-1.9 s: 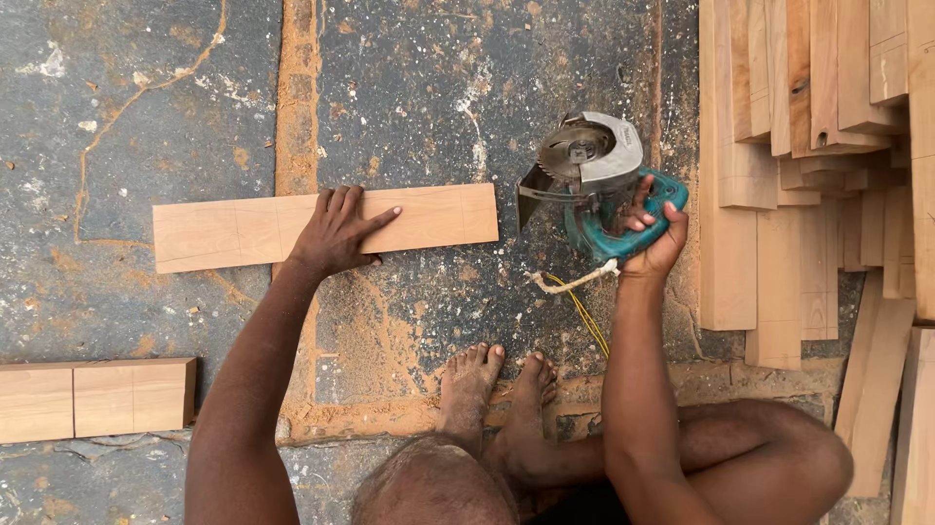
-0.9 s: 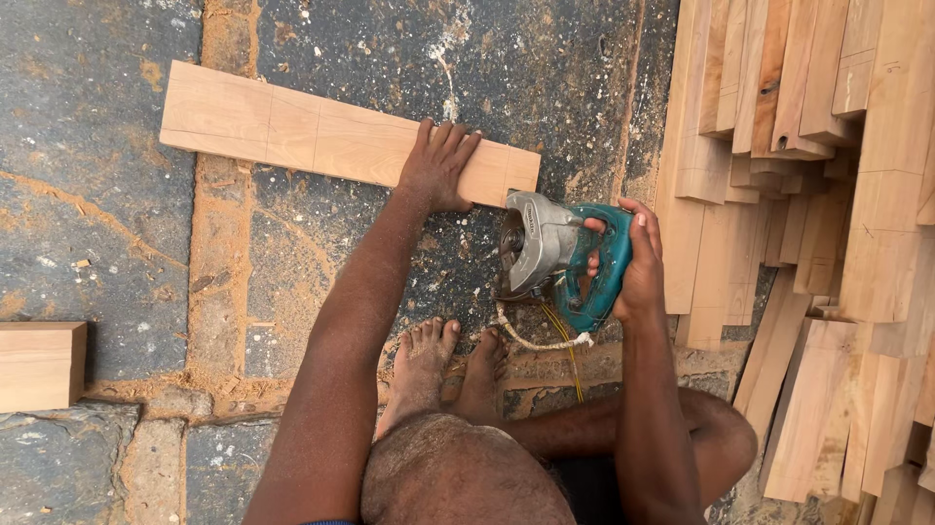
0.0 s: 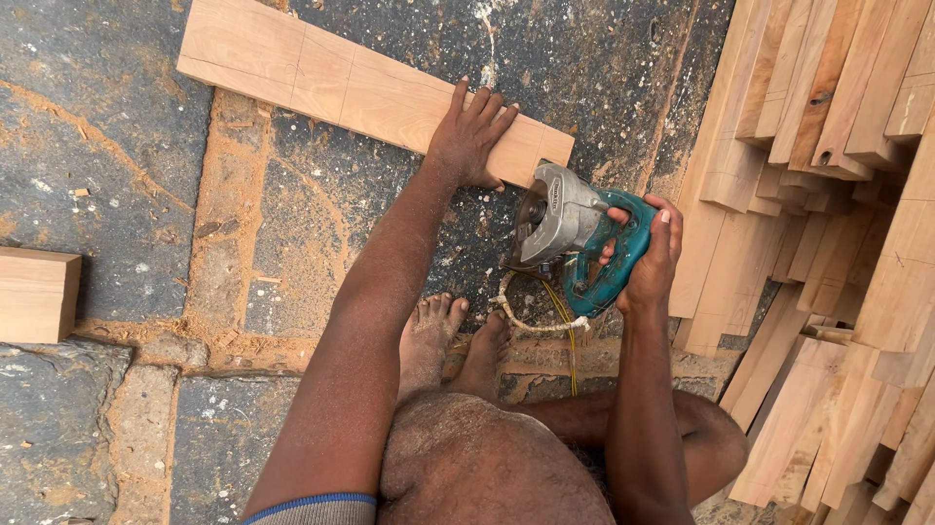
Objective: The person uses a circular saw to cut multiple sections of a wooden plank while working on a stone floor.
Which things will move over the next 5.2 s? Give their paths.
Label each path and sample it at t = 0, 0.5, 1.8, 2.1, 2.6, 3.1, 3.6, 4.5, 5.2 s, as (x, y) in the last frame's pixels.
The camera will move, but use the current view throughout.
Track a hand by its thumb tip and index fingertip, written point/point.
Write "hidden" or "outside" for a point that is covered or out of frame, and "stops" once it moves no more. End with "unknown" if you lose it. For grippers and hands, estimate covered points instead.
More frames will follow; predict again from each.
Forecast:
teal and silver circular saw: (574, 230) (575, 226) (578, 216) (579, 209) (581, 192) (590, 180) (589, 168) (590, 155) (593, 145)
right hand: (669, 211)/(651, 198) (667, 206)/(649, 193) (665, 191)/(648, 181) (666, 185)/(650, 174) (676, 162)/(659, 152) (685, 148)/(665, 138) (688, 136)/(669, 126) (693, 118)/(673, 107) (697, 106)/(676, 98)

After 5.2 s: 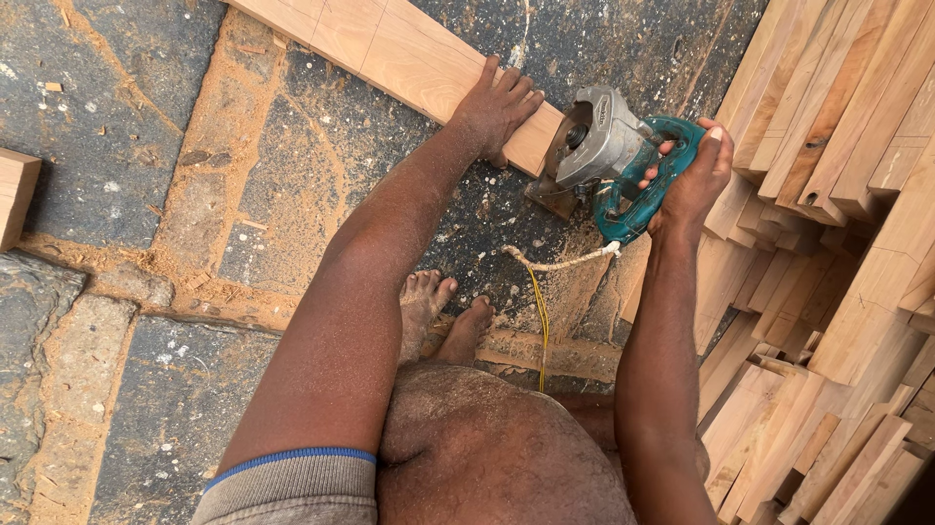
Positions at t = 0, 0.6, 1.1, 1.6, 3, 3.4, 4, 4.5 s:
teal and silver circular saw: (614, 152) (640, 111) (686, 32) (668, 93) (680, 99) (676, 102) (681, 227) (581, 200)
tapered wooden plank: (394, 47) (393, 44) (391, 53) (383, 34) (393, 101) (390, 117) (388, 10) (384, 17)
left hand: (494, 172)/(537, 92) (491, 170)/(535, 90) (483, 170)/(526, 90) (509, 154)/(487, 122) (452, 209)/(499, 156) (461, 202)/(479, 151) (483, 135)/(524, 44) (492, 139)/(518, 44)
right hand: (718, 131)/(698, 121) (746, 84)/(725, 74) (776, 26)/(765, 32) (752, 106)/(727, 103) (753, 114)/(739, 101) (748, 119)/(734, 115) (750, 231)/(778, 197) (666, 178)/(647, 167)

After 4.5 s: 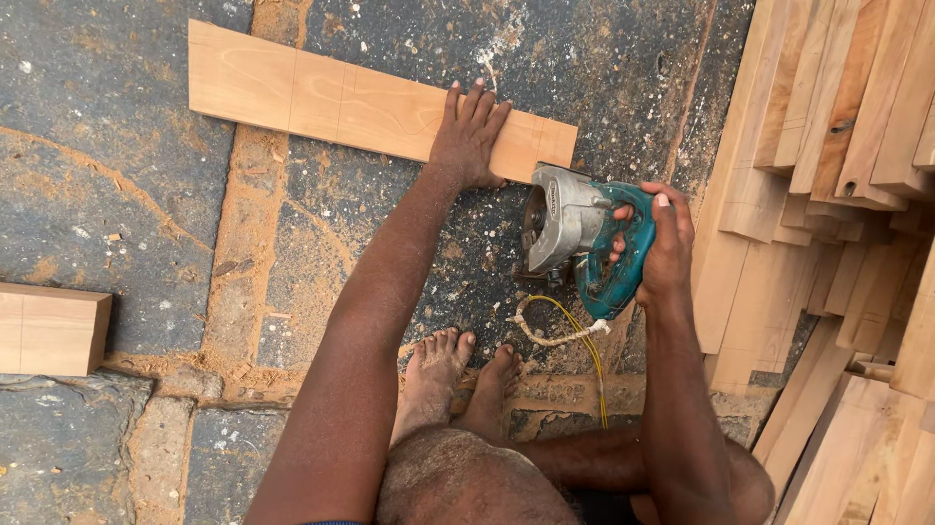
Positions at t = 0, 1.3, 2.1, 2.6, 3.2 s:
teal and silver circular saw: (584, 233) (586, 206) (589, 179) (594, 157) (626, 62)
right hand: (663, 196)/(644, 187) (666, 168)/(652, 160) (674, 131)/(655, 127) (682, 100)/(662, 96) outside

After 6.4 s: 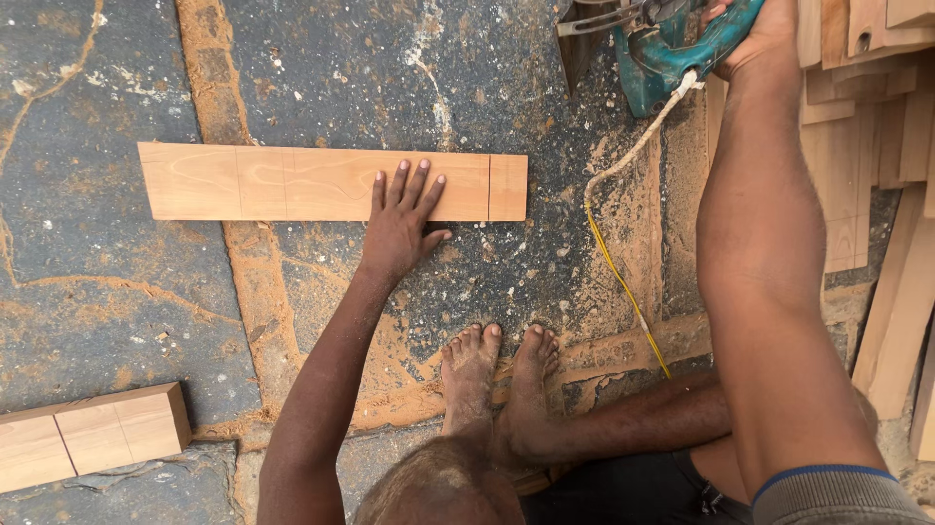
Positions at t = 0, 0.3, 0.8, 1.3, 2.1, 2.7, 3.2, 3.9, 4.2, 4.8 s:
teal and silver circular saw: hidden (646, 31) (693, 121) (676, 180) (694, 206) (675, 180) (671, 178) stops
left hand: (450, 238)/(441, 178) (460, 250)/(443, 176) (453, 263)/(437, 205) (283, 487)/(280, 453) (639, 282)/(629, 273) (637, 233)/(631, 217) (637, 235)/(637, 226) (630, 232)/(630, 222) (630, 230)/(632, 220) (625, 225)/(625, 215)

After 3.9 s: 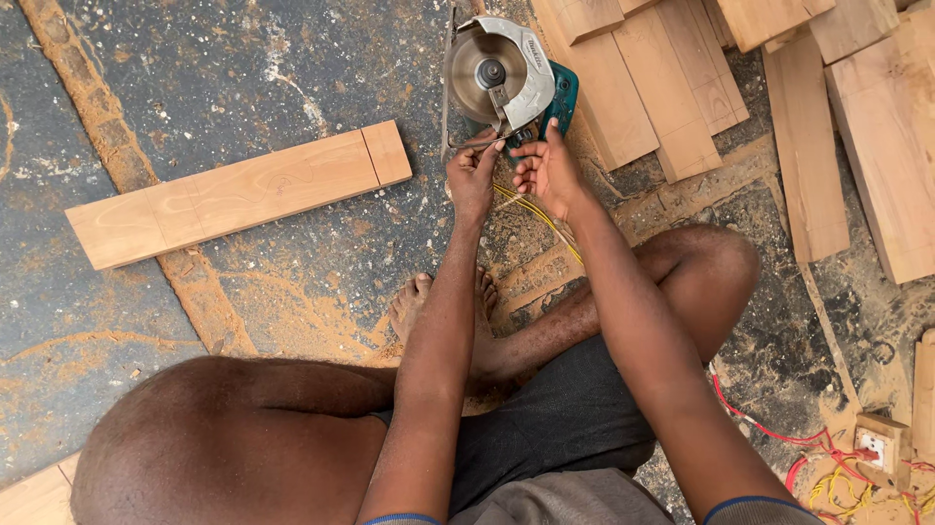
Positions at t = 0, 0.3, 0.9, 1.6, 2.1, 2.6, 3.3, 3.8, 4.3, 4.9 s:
left hand: (498, 145)/(497, 136) (495, 143)/(496, 134) (490, 140)/(488, 131) (480, 144)/(484, 136) (486, 145)/(483, 132) (488, 148)/(484, 134) (452, 148)/(482, 135) (454, 149)/(485, 138) (457, 148)/(486, 138) (472, 147)/(490, 142)
right hand: (545, 124)/(516, 153) (526, 126)/(515, 141) (530, 129)/(512, 146) (468, 150)/(541, 104) (441, 163)/(538, 114) (440, 161)/(537, 115) (445, 160)/(540, 84) (447, 156)/(536, 83) stops

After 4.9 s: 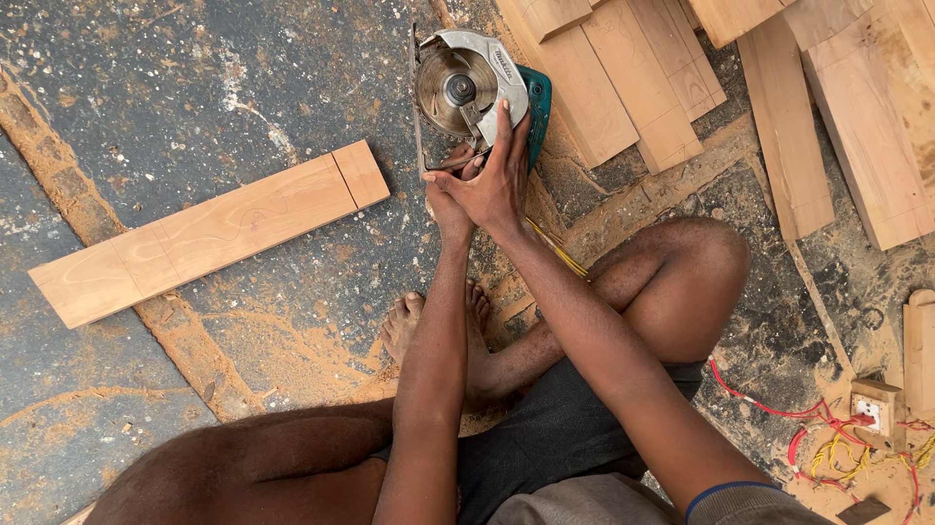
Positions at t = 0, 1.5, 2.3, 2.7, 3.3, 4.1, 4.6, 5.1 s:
teal and silver circular saw: (478, 98) (470, 101) (469, 92) (467, 99) (464, 90) (426, 94) (424, 100) (429, 87)
left hand: (447, 164)/(465, 155) (468, 161)/(465, 154) (467, 157)/(464, 150) (466, 158)/(464, 152) (465, 154)/(461, 145) (432, 144)/(439, 145) (445, 144)/(453, 142) (452, 146)/(463, 132)
right hand: (429, 179)/(509, 104) (488, 168)/(510, 137) (498, 139)/(489, 158) (484, 159)/(500, 154) (490, 137)/(479, 154) (455, 132)/(467, 142) (461, 109)/(462, 131) (454, 82)/(455, 92)

